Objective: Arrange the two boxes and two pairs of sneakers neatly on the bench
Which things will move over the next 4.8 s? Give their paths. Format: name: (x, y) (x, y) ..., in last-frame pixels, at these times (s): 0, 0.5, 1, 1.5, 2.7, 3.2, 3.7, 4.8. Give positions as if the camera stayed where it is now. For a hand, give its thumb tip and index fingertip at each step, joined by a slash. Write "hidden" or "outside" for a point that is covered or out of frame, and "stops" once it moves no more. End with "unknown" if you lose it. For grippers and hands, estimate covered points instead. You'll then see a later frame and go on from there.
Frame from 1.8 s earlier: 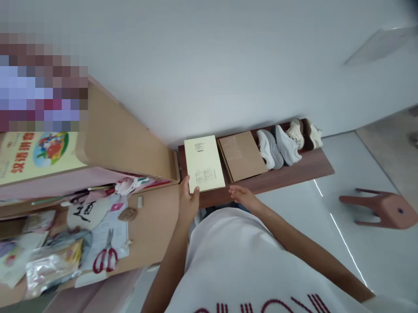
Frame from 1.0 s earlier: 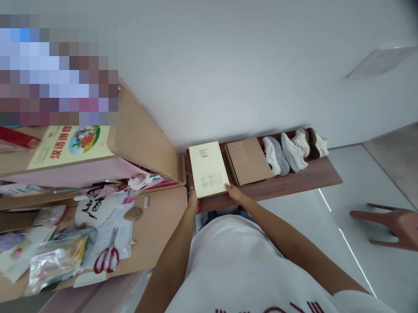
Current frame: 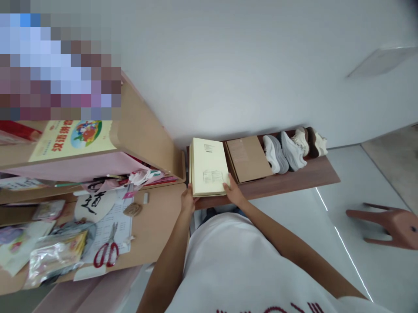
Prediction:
pale yellow shoebox: (210, 167) (202, 161) (204, 162) (208, 162) (205, 163) stops
left hand: (191, 183)/(196, 186) (197, 180)/(195, 183) (202, 183)/(198, 181) (198, 183)/(201, 184) unknown
right hand: (223, 182)/(227, 174) (204, 186)/(210, 173) (209, 182)/(211, 171) (215, 182)/(217, 170) (222, 178)/(217, 175) (217, 177)/(216, 175) (217, 181)/(219, 177) (262, 165)/(261, 163)

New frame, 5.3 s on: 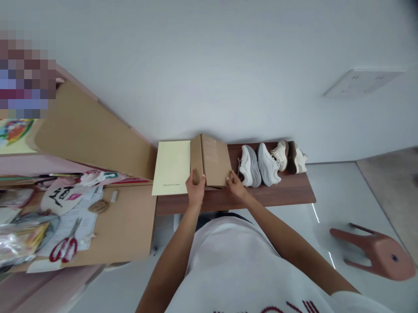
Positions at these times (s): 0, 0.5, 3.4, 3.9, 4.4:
left hand: (202, 175)/(193, 170) (212, 178)/(192, 170) (207, 186)/(200, 175) (244, 187)/(242, 180) unknown
right hand: (226, 176)/(229, 171) (213, 173)/(213, 166) (222, 179)/(223, 177) (276, 177)/(278, 174) (270, 178)/(270, 175)

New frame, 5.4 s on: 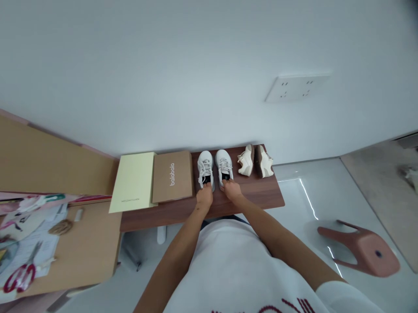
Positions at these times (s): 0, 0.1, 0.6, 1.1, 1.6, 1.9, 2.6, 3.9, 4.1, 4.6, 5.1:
left hand: (209, 190)/(210, 188) (209, 190)/(210, 188) (228, 185)/(226, 175) (247, 177)/(244, 172) (250, 176)/(248, 167) (251, 175)/(251, 167) (251, 173)/(252, 170) (252, 177)/(248, 169) (252, 171)/(250, 170) (250, 177)/(249, 175) (213, 189)/(208, 183)
right hand: (222, 188)/(224, 187) (222, 188)/(224, 186) (245, 177)/(246, 172) (261, 174)/(264, 169) (263, 174)/(263, 168) (261, 175)/(260, 170) (260, 175)/(258, 169) (259, 172)/(262, 168) (265, 167)/(268, 168) (273, 172)/(268, 173) (226, 191)/(229, 183)

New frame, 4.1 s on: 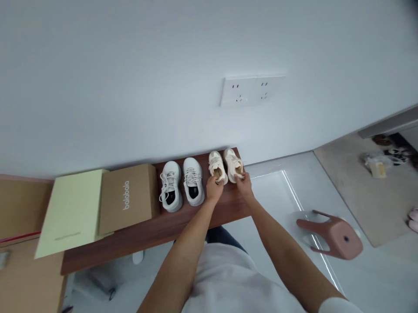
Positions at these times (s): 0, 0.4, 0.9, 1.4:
white sneaker with gray sole: (170, 186) (170, 186) (170, 186) (181, 191)
white sneaker with gray sole: (193, 181) (193, 181) (193, 181) (205, 188)
small cream sneaker: (217, 168) (221, 176) stops
small cream sneaker: (233, 165) (238, 172) stops
left hand: (222, 181)/(221, 180) (222, 188)/(222, 185) (178, 208)/(172, 202) (175, 209)/(175, 210)
right hand: (235, 177)/(240, 177) (245, 180)/(241, 181) (193, 209)/(197, 199) (210, 204)/(211, 204)

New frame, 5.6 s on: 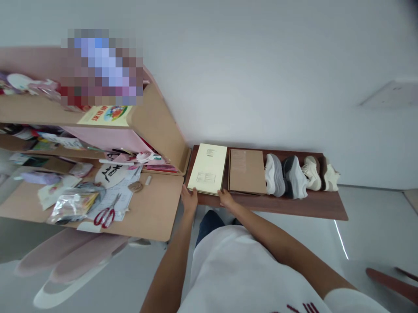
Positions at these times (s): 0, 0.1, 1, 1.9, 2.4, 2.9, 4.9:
pale yellow shoebox: (208, 169) (208, 169) (205, 167) (204, 168) (204, 167) (205, 167) (204, 161)

